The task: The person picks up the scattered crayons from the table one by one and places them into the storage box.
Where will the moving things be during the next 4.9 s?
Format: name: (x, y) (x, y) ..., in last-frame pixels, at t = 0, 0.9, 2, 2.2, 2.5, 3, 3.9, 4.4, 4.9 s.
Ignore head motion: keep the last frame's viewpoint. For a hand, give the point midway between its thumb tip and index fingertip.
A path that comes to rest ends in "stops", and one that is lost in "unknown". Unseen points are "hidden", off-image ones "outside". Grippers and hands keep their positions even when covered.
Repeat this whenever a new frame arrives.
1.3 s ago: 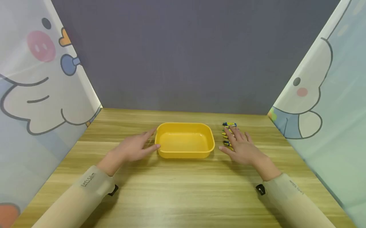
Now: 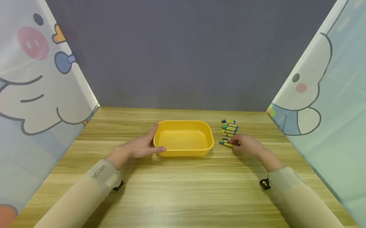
dark green crayon: (227, 144) (174, 130) (169, 135) stops
right hand: (233, 147) (176, 131) (170, 135) (170, 136) (170, 135) (173, 129) (235, 145) (236, 147) (234, 141)

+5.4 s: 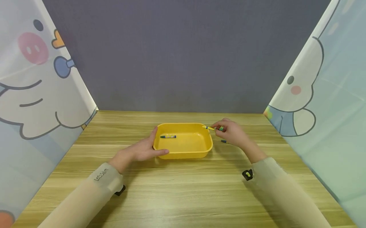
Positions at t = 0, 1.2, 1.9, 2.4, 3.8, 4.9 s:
yellow-green crayon: (210, 128) (168, 139) stops
blue crayon: (227, 142) (227, 142) (227, 142) (227, 142) (229, 142) (204, 128)
right hand: (214, 131) (169, 139) (169, 140) (168, 135) (234, 145) (207, 130)

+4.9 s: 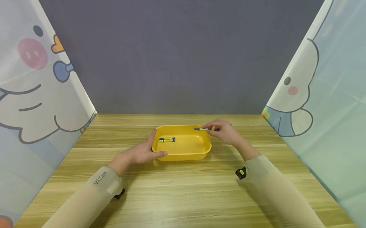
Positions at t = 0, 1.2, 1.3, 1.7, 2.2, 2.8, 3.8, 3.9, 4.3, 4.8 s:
blue crayon: (202, 129) (167, 142) stops
yellow crayon: (227, 138) (227, 138) (227, 138) (227, 138) (227, 138) hidden (226, 138) (225, 138) (218, 130) (195, 128)
right hand: (205, 131) (167, 143) (167, 143) (167, 143) (166, 141) (201, 130) (231, 141) (230, 140) (222, 132) (198, 131)

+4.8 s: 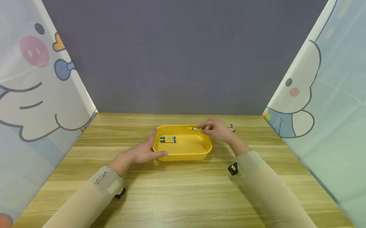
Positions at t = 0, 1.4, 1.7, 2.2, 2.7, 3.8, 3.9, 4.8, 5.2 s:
yellow crayon: (196, 129) (168, 143) stops
yellow crayon: (226, 135) (226, 135) (226, 135) (226, 135) hidden (226, 135) (226, 135) (201, 127) (181, 133)
right hand: (199, 131) (169, 144) (169, 145) (168, 143) (188, 124) (230, 138) (230, 138) (204, 129) (183, 135)

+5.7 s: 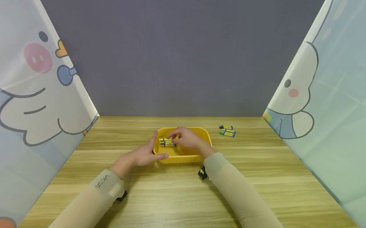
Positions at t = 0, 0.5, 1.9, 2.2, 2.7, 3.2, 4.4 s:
yellow crayon: (166, 140) (167, 148) stops
green crayon: (227, 134) (227, 134) (227, 134) (227, 134) (227, 134) (228, 135) (191, 133)
right hand: (168, 142) (168, 148) (193, 127) (219, 129) (231, 136) (231, 138) (193, 135)

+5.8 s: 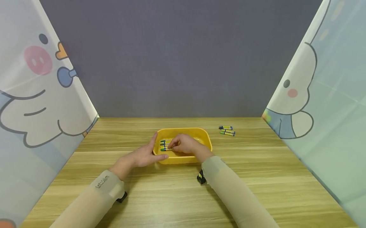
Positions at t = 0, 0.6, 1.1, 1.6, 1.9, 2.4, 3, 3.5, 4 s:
light green crayon: (228, 133) (228, 133) (228, 133) (228, 133) (226, 133) (227, 134) (215, 130) (190, 134) (169, 149)
right hand: (169, 151) (168, 150) (193, 129) (229, 131) (232, 133) (231, 136) (217, 131) (191, 136) (172, 151)

